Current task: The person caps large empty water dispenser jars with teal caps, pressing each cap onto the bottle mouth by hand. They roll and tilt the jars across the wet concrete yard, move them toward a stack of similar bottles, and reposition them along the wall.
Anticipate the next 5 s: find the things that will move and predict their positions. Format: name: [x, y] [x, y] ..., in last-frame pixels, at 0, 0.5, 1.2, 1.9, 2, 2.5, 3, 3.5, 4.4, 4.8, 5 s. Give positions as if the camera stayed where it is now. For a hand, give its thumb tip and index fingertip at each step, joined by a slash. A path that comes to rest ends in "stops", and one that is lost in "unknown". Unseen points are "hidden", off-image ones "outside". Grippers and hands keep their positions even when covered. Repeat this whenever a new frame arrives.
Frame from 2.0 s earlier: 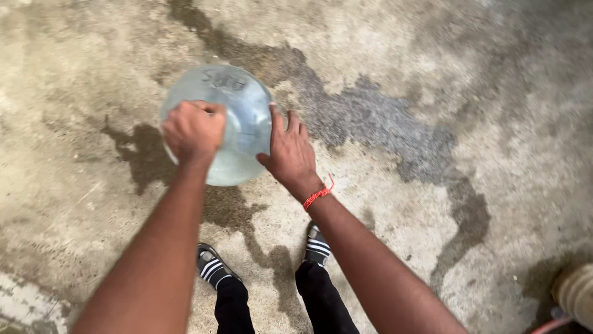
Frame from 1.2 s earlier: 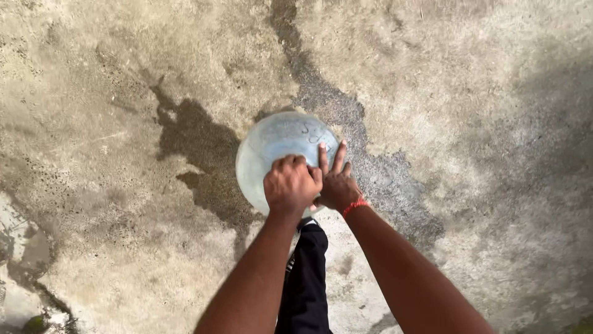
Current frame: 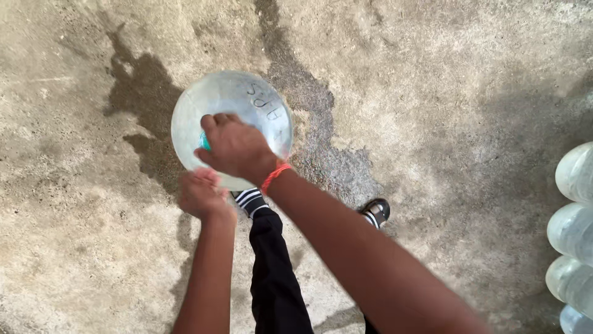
large clear water jar with teal cap: [232, 130] [239, 134] [316, 122] [430, 151] [435, 154] [433, 156] [431, 156] [425, 154] [421, 152] [424, 157] [427, 157]
left hand: [192, 170]/[205, 172] [224, 136]/[242, 126] [311, 161]/[300, 161] [414, 142]/[428, 173] [420, 149]/[419, 153] [412, 153]/[441, 161] [440, 140]/[422, 138] [447, 153]/[436, 154] [448, 161]/[437, 161] [445, 146]/[434, 144] [448, 137]/[436, 138]
right hand: [198, 147]/[208, 116] [211, 167]/[219, 140] [347, 183]/[360, 173] [438, 208]/[461, 188] [436, 210]/[463, 191] [443, 202]/[476, 168] [427, 197]/[460, 136] [425, 203]/[448, 141] [430, 207]/[418, 166] [421, 200]/[445, 139] [441, 173]/[447, 131]

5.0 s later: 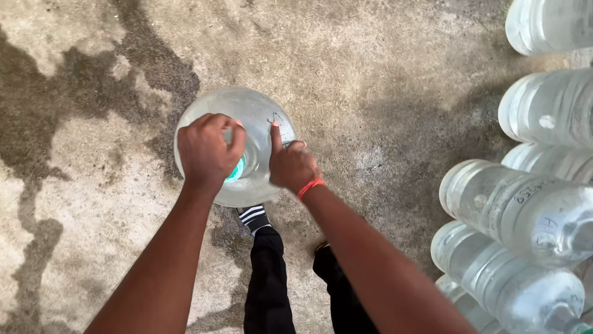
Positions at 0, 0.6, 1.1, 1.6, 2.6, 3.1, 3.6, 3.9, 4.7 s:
large clear water jar with teal cap: [235, 146] [234, 147] [275, 166] [315, 152] [418, 127] [432, 141] [423, 140] [427, 139] [430, 137]
left hand: [234, 122]/[230, 124] [216, 178]/[245, 176] [258, 180]/[281, 171] [338, 196]/[331, 201] [410, 118]/[415, 121] [470, 168]/[453, 146] [440, 154]/[426, 146] [439, 162]/[433, 159] [453, 150]/[444, 143]
right hand: [269, 168]/[282, 123] [193, 169]/[204, 162] [258, 183]/[267, 207] [359, 190]/[358, 181] [408, 201]/[445, 192] [393, 185]/[447, 146] [391, 182]/[445, 144] [379, 178]/[425, 141] [417, 146]/[439, 127]

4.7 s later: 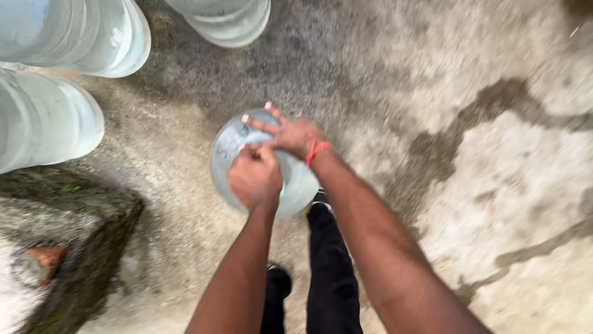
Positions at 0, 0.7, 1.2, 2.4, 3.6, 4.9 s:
large clear water jar with teal cap: [266, 163] [264, 165] [266, 169] [189, 153] [129, 71] [137, 59]
left hand: [262, 149]/[258, 150] [254, 148]/[252, 151] [287, 175]/[263, 153] [169, 200]/[160, 188] [108, 9]/[126, 21] [108, 34]/[106, 34]
right hand: [275, 154]/[246, 154] [263, 150]/[236, 143] [273, 190]/[308, 173] [200, 171]/[249, 145] [146, 54]/[185, 19] [197, 137]/[210, 131]

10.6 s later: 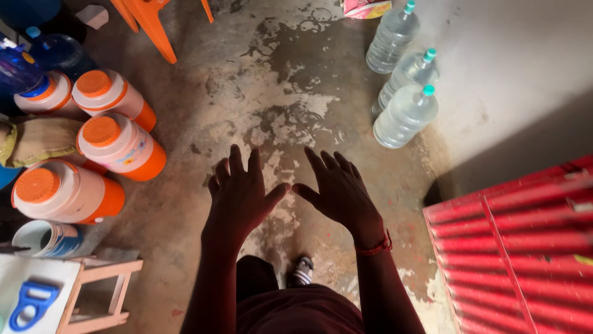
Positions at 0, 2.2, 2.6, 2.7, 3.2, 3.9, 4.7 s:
left hand: [287, 190]/[250, 150] [265, 4]/[262, 5] [306, 6]/[303, 6] [313, 6]/[310, 6] outside [415, 28]/[411, 30] [405, 37]/[403, 37]

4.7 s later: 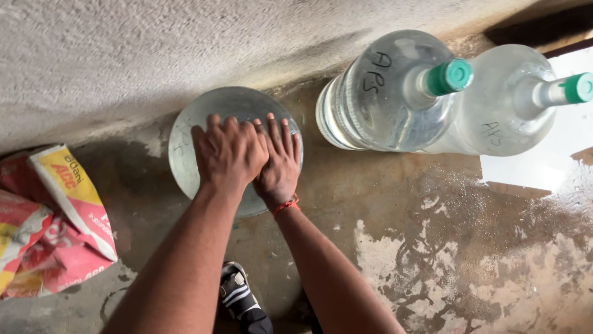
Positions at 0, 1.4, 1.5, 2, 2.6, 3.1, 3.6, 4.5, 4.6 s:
large clear water jar with teal cap: [234, 151] [231, 173] [236, 178] [274, 188] [303, 218] [292, 213] [313, 213] [340, 218] [357, 221]
left hand: [257, 133]/[244, 136] [248, 179]/[246, 184] [256, 198]/[251, 201] [271, 252]/[254, 221] [322, 303]/[323, 284] [272, 303]/[261, 294] [305, 295]/[319, 275] [371, 292]/[358, 293] [386, 285]/[370, 282]
right hand: [254, 149]/[258, 121] [260, 208]/[263, 177] [263, 226]/[269, 194] [318, 282]/[314, 275] [352, 278]/[379, 250] [308, 283]/[341, 240] [353, 263]/[378, 248] [384, 288]/[380, 281] [389, 286]/[423, 286]

